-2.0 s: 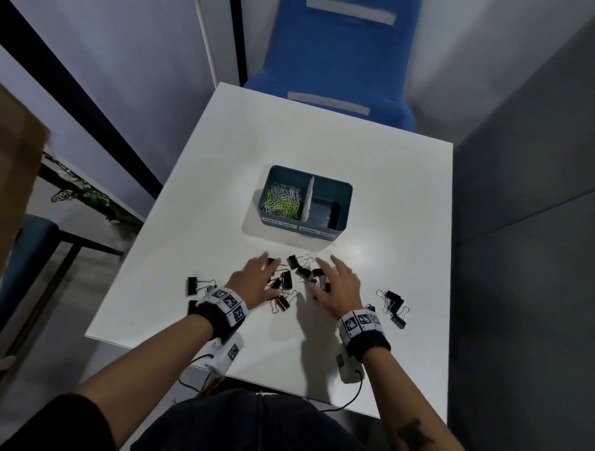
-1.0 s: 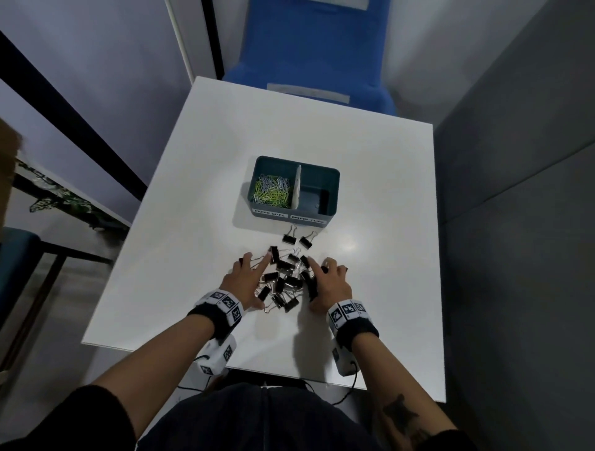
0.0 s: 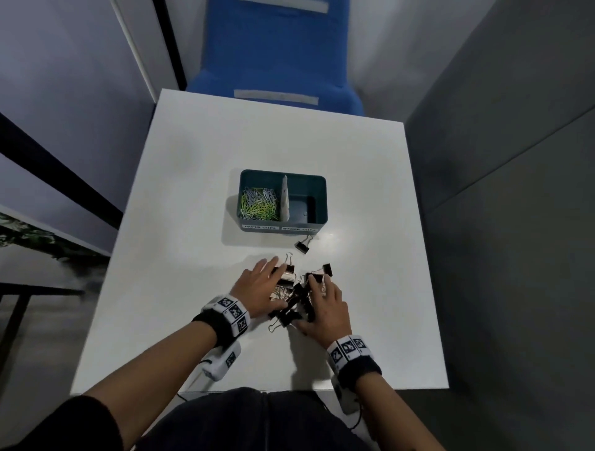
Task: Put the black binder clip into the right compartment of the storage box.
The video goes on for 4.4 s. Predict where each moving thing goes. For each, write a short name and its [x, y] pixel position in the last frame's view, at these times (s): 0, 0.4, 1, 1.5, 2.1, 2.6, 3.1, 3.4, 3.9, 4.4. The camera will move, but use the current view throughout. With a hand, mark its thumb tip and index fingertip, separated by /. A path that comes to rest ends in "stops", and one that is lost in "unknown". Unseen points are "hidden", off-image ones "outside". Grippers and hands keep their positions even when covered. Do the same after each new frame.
bunch of black binder clips: [293, 298] [292, 298] [294, 301] [301, 289] [302, 284] [305, 283] [305, 283] [296, 276] [300, 285] [300, 281]
left hand: [287, 303]/[284, 262] [279, 323]/[273, 265] [278, 326]/[284, 262] [283, 299]/[289, 278] [273, 286]/[285, 285] [306, 206]/[312, 201] [292, 260]/[285, 245] [267, 320]/[265, 261] [285, 298]/[294, 262] [283, 284]/[292, 270]
right hand: [295, 320]/[313, 275] [304, 304]/[298, 243] [310, 335]/[305, 273] [308, 301]/[308, 279] [322, 259]/[315, 251] [329, 195]/[329, 185] [327, 265]/[329, 241] [304, 296]/[297, 245] [301, 304]/[299, 264] [316, 287]/[316, 282]

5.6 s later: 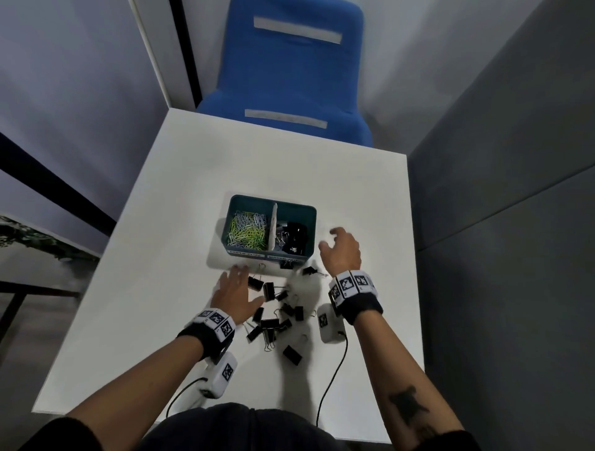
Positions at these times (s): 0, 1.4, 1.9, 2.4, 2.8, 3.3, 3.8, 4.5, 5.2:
bunch of black binder clips: [276, 314] [279, 308] [270, 304] [294, 235] stops
black binder clip: hidden hidden hidden hidden hidden hidden hidden [296, 306] [321, 307]
black binder clip: hidden [254, 341] [254, 341] [254, 341] [254, 341] [254, 341] [254, 340] [262, 363] [262, 363]
black binder clip: hidden [284, 332] [284, 332] [284, 332] [284, 332] [284, 332] [284, 332] [285, 309] [285, 309]
left hand: [264, 297]/[245, 266] [272, 319]/[274, 296] [264, 302]/[269, 302] [292, 234]/[298, 225] [277, 293]/[277, 268] [268, 298]/[266, 278] [272, 335]/[261, 275] [271, 314]/[280, 297] [300, 253]/[304, 235]
right hand: [323, 242]/[331, 231] [296, 324]/[299, 315] [307, 266]/[303, 261] [322, 271]/[321, 261] [303, 290]/[302, 278] [296, 297]/[304, 268] [292, 348]/[309, 296] [294, 315]/[296, 303] [309, 315]/[313, 306]

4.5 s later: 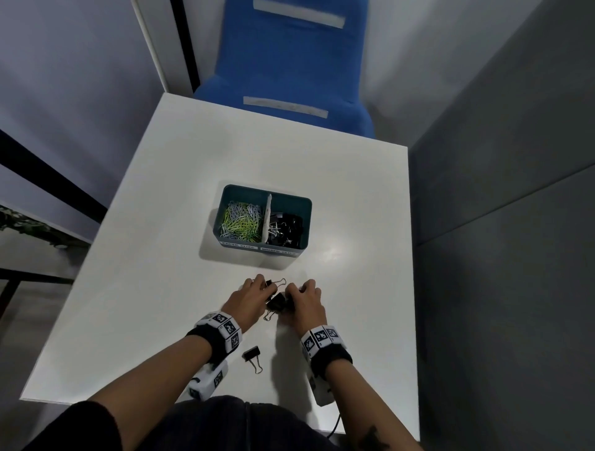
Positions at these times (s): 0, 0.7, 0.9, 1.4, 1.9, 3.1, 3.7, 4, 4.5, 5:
black binder clip: [289, 299] [313, 301] [313, 268] hidden hidden hidden hidden hidden hidden hidden
black binder clip: [270, 285] [268, 285] [268, 285] [268, 285] [267, 285] [290, 297] [290, 297] [290, 302] [291, 309] [298, 295]
black binder clip: [277, 302] [277, 302] [277, 302] [277, 302] [274, 305] [311, 306] hidden hidden hidden hidden
left hand: [263, 307]/[272, 289] [293, 246]/[297, 227] [290, 234]/[288, 213] [261, 351]/[252, 292] [255, 352]/[266, 328] [262, 301]/[265, 300] [283, 321]/[289, 317] [268, 343]/[280, 337] [263, 305]/[265, 299] [252, 276]/[253, 280]
right hand: [287, 308]/[289, 296] [301, 309]/[305, 300] [301, 279]/[304, 266] [278, 278]/[280, 250] [286, 329]/[260, 286] [297, 315]/[303, 309] [289, 221]/[299, 202] [290, 292]/[278, 280] [292, 340]/[286, 326] [291, 302]/[294, 291]

